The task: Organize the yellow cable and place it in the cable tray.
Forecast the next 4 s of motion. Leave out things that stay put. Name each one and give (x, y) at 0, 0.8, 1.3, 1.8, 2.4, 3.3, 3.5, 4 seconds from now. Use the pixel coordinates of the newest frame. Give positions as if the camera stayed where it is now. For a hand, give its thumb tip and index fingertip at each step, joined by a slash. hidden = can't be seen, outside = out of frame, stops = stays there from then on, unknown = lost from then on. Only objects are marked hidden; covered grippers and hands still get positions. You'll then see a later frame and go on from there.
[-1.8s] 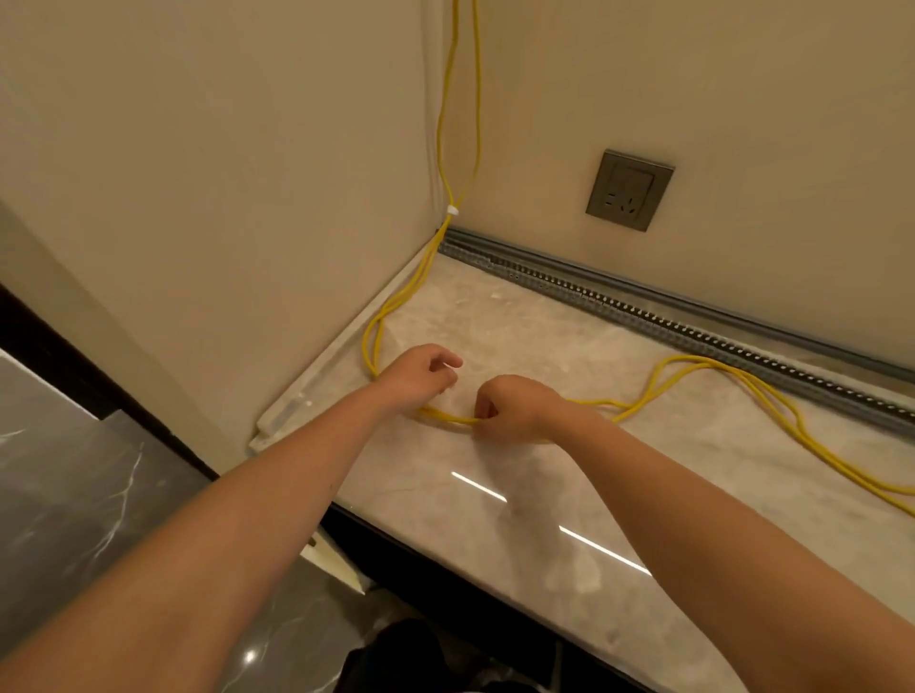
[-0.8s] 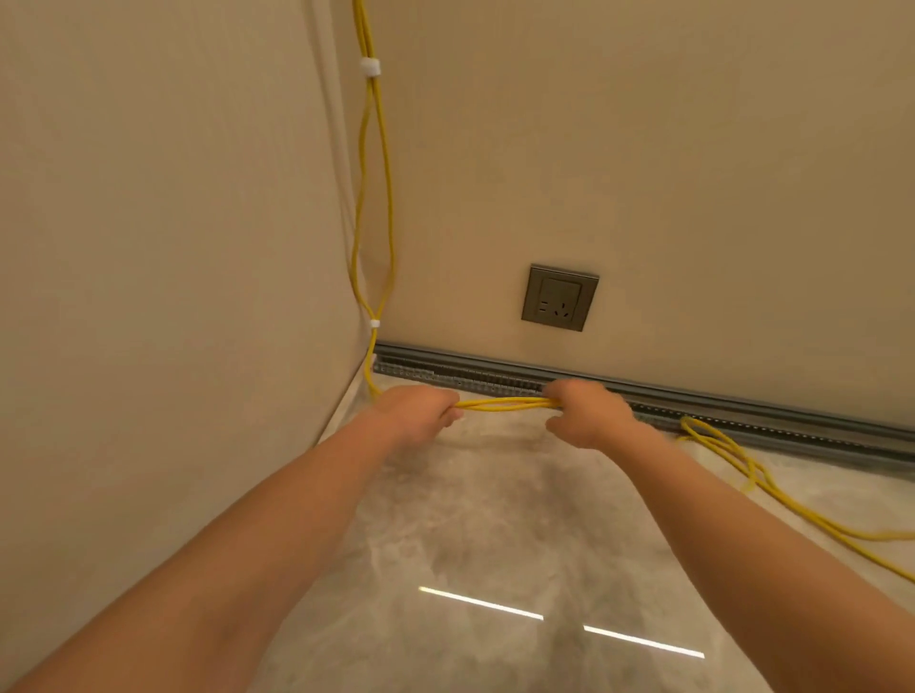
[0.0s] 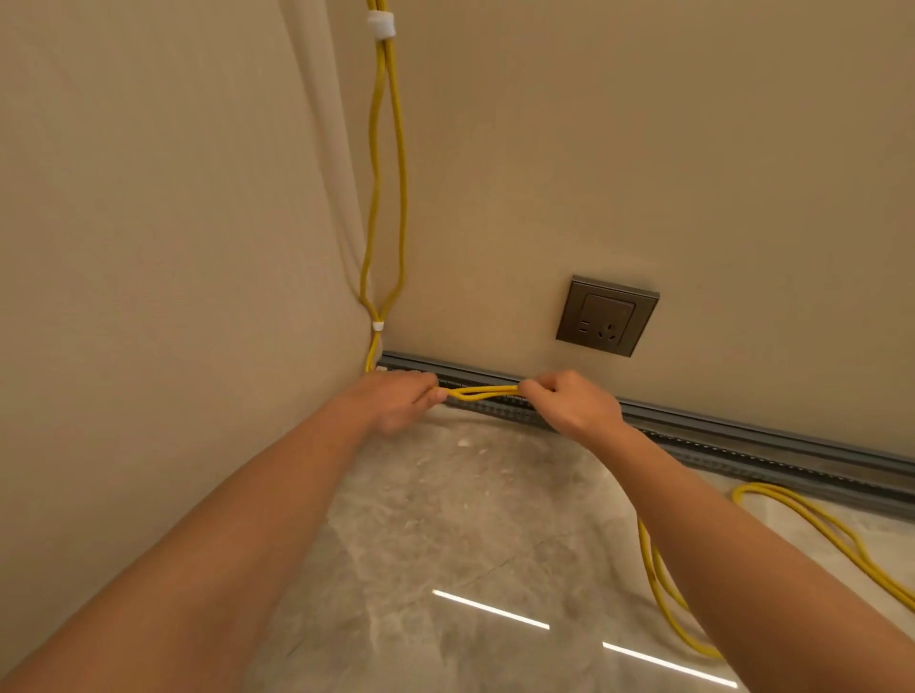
yellow cable: (483, 391) (479, 395) (499, 420) (470, 436) (446, 437) (456, 441) (465, 443) (552, 457)
gray slotted cable tray: (679, 449) (679, 449) (680, 458) (676, 474) (668, 474) (672, 475) (679, 477) (721, 483)
left hand: (443, 389)/(427, 400) (435, 378)/(429, 377) (451, 410)/(461, 399) (453, 431)/(458, 420) (392, 428)/(408, 425) (443, 423)/(414, 417) (443, 420)/(441, 412) (514, 453)/(524, 433)
right hand: (526, 382)/(537, 414) (524, 396)/(515, 396) (563, 424)/(551, 420) (492, 444)/(471, 430) (496, 441)/(476, 434) (478, 440)/(462, 434) (499, 439)/(477, 436) (569, 473)/(585, 455)

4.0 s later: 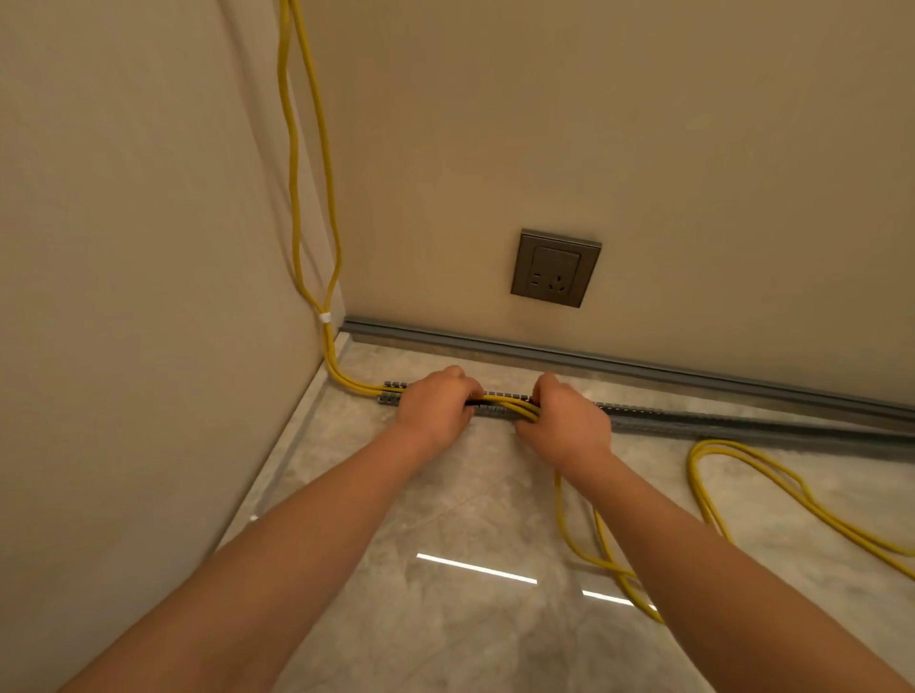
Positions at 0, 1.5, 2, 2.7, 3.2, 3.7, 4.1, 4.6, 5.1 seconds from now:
yellow cable: (508, 403) (525, 406) (551, 407) (548, 404) (562, 413) (582, 415) (611, 422) (600, 412) (597, 415)
gray slotted cable tray: (665, 423) (676, 425) (685, 427) (701, 431) (699, 429) (704, 431) (702, 429) (707, 427) (689, 430)
left hand: (472, 402)/(483, 384) (511, 406)/(522, 399) (501, 409)/(518, 392) (488, 416)/(511, 398) (556, 421)/(552, 411) (552, 413)/(555, 403) (546, 406)/(555, 401) (545, 409)/(553, 401) (575, 404)/(555, 400)
right hand: (524, 418)/(539, 400) (547, 407)/(529, 404) (555, 413)/(566, 421) (581, 397)/(561, 392) (578, 412)/(576, 415) (598, 418)/(586, 400) (628, 431)/(597, 446) (627, 413)/(620, 421) (632, 411)/(628, 412)

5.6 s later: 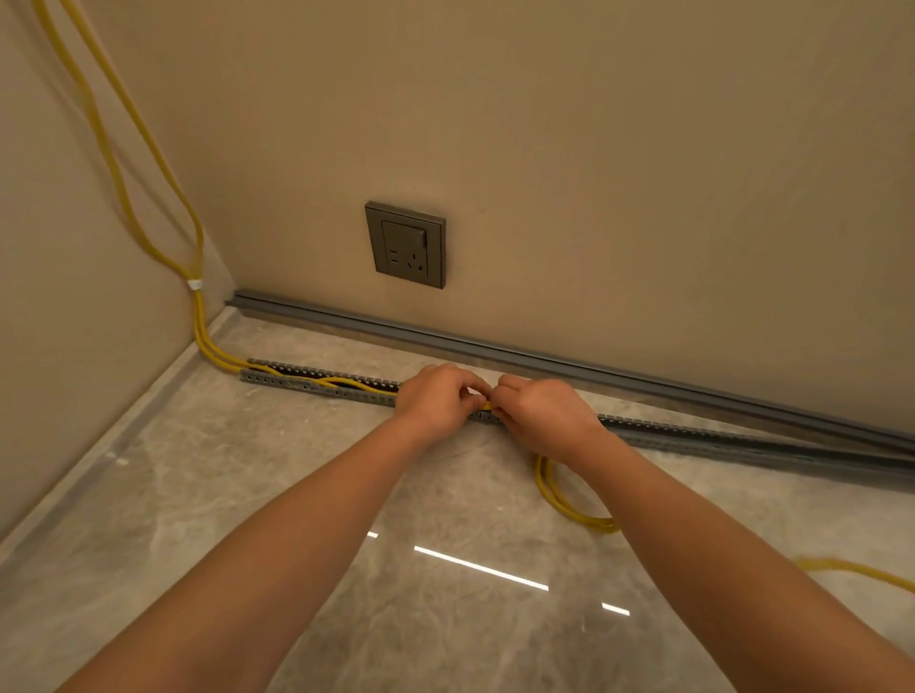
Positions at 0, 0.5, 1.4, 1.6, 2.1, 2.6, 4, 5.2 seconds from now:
yellow cable: (486, 406) (505, 409) (513, 414) (516, 402) (533, 410) (553, 418) (604, 429) (688, 461)
gray slotted cable tray: (572, 426) (565, 425) (500, 414) (503, 415) (506, 411) (509, 413) (536, 422) (505, 431)
left hand: (485, 391)/(492, 385) (491, 397)/(499, 399) (485, 396)/(496, 399) (488, 396)/(494, 398) (516, 417)/(528, 401) (511, 407)/(519, 407) (511, 424)/(514, 421) (609, 450)/(625, 443)
right hand: (506, 416)/(501, 403) (502, 411)/(507, 398) (525, 429)/(521, 434) (540, 411)/(530, 415) (553, 403)/(548, 405) (573, 402)/(559, 392) (677, 411)/(674, 421) (746, 481)/(736, 474)

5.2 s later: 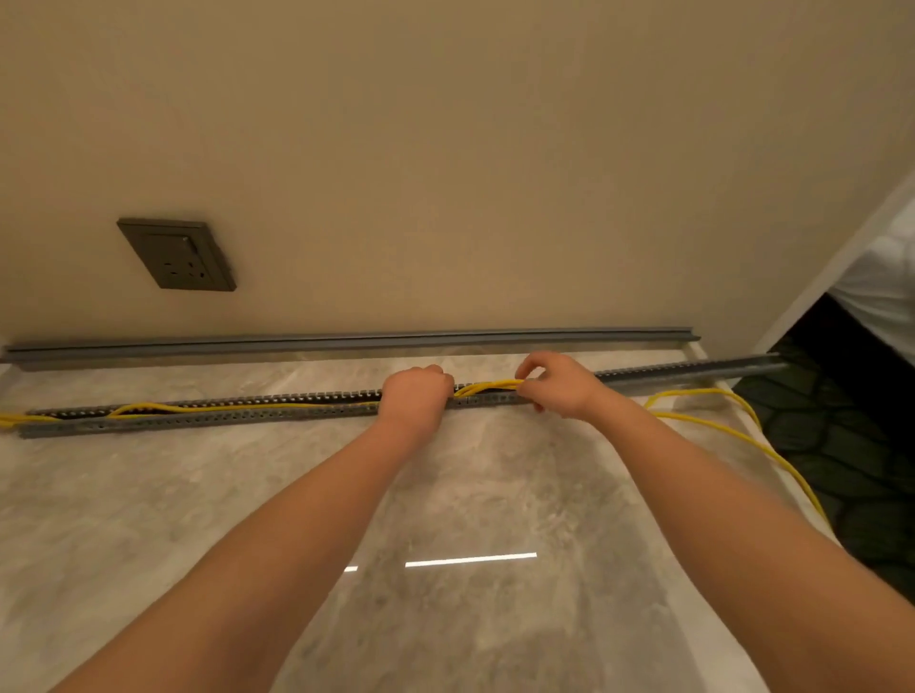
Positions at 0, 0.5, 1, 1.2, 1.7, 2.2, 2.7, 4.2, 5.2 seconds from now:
yellow cable: (483, 386) (482, 396) (517, 394) (534, 391) (547, 393) (577, 393) (614, 387) (637, 381) (662, 379)
gray slotted cable tray: (329, 406) (343, 407) (398, 403) (393, 404) (390, 404) (401, 404) (390, 405) (475, 401) (502, 398)
left hand: (424, 397)/(440, 388) (434, 398)/(441, 392) (509, 391)/(505, 385) (511, 392)/(509, 387) (514, 398)/(515, 385) (581, 393)/(579, 389) (572, 391)/(573, 384) (639, 383)/(631, 374) (694, 382)/(681, 372)
right hand: (521, 387)/(516, 384) (537, 381)/(514, 380) (547, 387)/(523, 377) (578, 395)/(573, 377) (603, 368)/(592, 373) (615, 377)/(594, 379) (659, 374)/(663, 381) (695, 383)/(699, 375) (711, 370)/(702, 373)

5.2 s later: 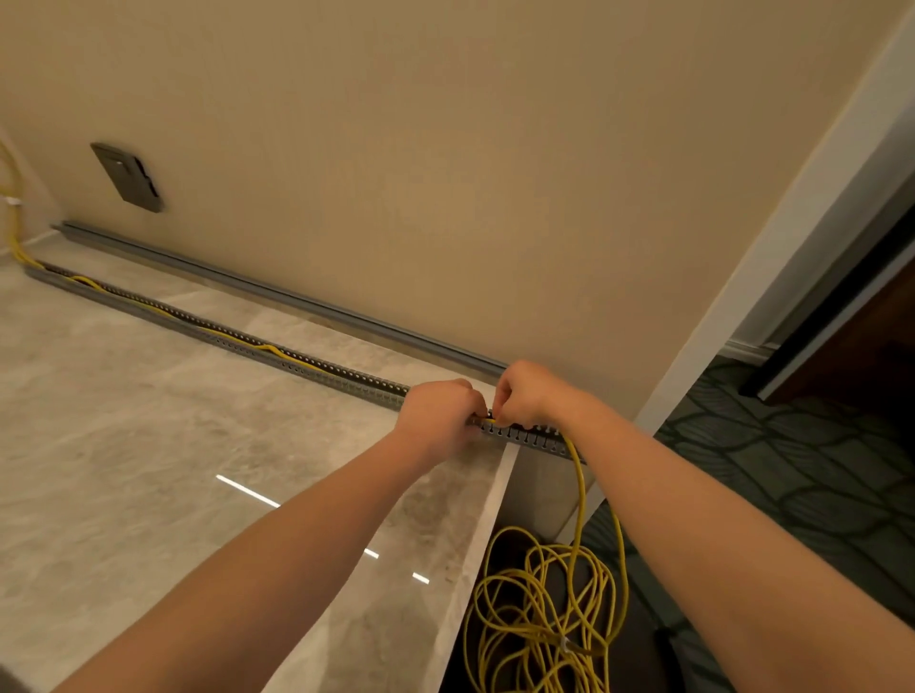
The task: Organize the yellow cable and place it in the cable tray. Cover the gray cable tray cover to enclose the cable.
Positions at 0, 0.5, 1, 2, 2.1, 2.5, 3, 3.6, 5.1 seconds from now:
yellow cable: (489, 420) (518, 422) (522, 422) (265, 346) stops
gray slotted cable tray: (236, 343) (243, 347) (246, 350) (250, 343) (250, 343) (250, 343) (250, 343) (263, 354) (255, 354)
gray cable tray cover: (250, 287) (250, 287) (250, 287) (250, 287) (250, 287) (271, 304) (292, 318) (292, 333) (285, 341)
left hand: (474, 422)/(479, 410) (466, 412)/(472, 410) (471, 418)/(475, 410) (497, 389)/(487, 381) (495, 384)/(494, 364) (484, 375)/(487, 368) (529, 395)/(536, 373) (536, 408)/(534, 410) (547, 440)/(562, 417)
right hand: (502, 418)/(498, 420) (522, 423)/(540, 432) (549, 427)/(545, 428) (539, 399)/(529, 387) (535, 398)/(525, 389) (531, 394)/(534, 395) (571, 415)/(563, 409) (572, 463)/(568, 435) (560, 468)/(563, 439)

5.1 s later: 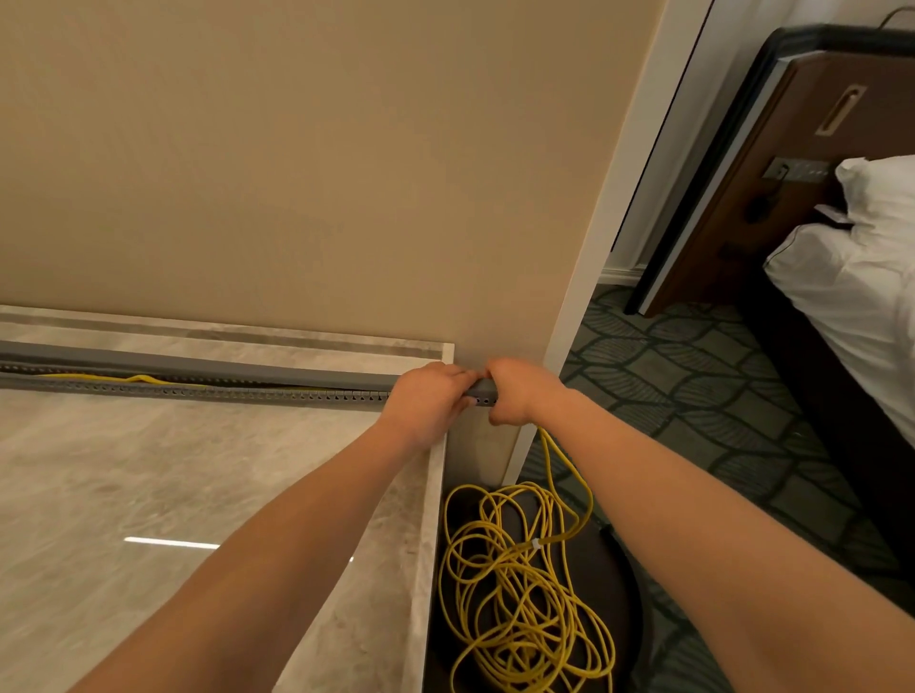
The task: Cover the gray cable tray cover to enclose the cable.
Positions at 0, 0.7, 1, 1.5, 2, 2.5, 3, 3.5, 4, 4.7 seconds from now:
gray slotted cable tray: (129, 389) (129, 389) (130, 386) (112, 387) (86, 381) (86, 381) (86, 381) (86, 381) (86, 381) (76, 384)
gray cable tray cover: (164, 366) (163, 368) (170, 364) (142, 366) (110, 358) (110, 358) (110, 358) (110, 358) (110, 358) (102, 361)
left hand: (474, 393)/(482, 369) (470, 402)/(465, 386) (470, 401)/(465, 388) (449, 398)/(470, 338) (370, 392)/(367, 340) (137, 426)/(141, 369) outside outside outside outside
right hand: (491, 416)/(488, 388) (475, 399)/(489, 391) (474, 398)/(487, 389) (478, 418)/(482, 384) (416, 399)/(404, 362) (196, 408)/(204, 369) outside outside outside outside

